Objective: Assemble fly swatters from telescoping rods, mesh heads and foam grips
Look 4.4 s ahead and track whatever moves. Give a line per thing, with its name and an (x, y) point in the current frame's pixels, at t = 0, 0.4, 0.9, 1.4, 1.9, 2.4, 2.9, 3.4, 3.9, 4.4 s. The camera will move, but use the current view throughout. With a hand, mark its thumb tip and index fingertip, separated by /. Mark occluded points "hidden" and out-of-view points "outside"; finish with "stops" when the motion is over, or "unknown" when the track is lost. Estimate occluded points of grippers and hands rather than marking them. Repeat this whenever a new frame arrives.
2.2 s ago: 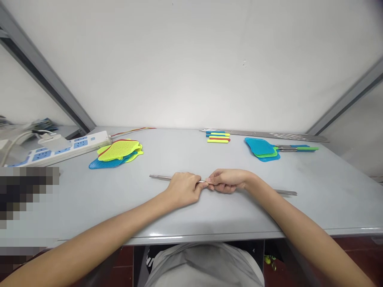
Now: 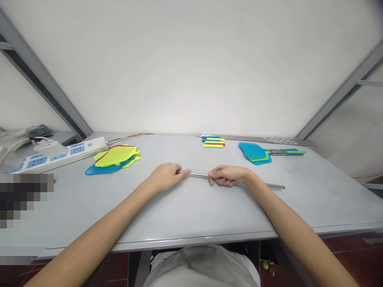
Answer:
left hand: (191, 170)/(178, 180) (190, 170)/(179, 180) (190, 169)/(179, 179) (189, 169)/(178, 179) (194, 175)/(177, 181) (197, 177)/(179, 181) (198, 178)/(181, 184) (199, 178)/(183, 187) (199, 180)/(183, 192) (201, 183)/(185, 193)
right hand: (210, 175)/(212, 185) (209, 174)/(212, 185) (209, 173)/(211, 184) (209, 174)/(211, 184) (211, 175)/(214, 186) (211, 177)/(218, 186) (211, 178)/(219, 186) (211, 179)/(219, 187) (210, 182)/(219, 189) (210, 183)/(220, 189)

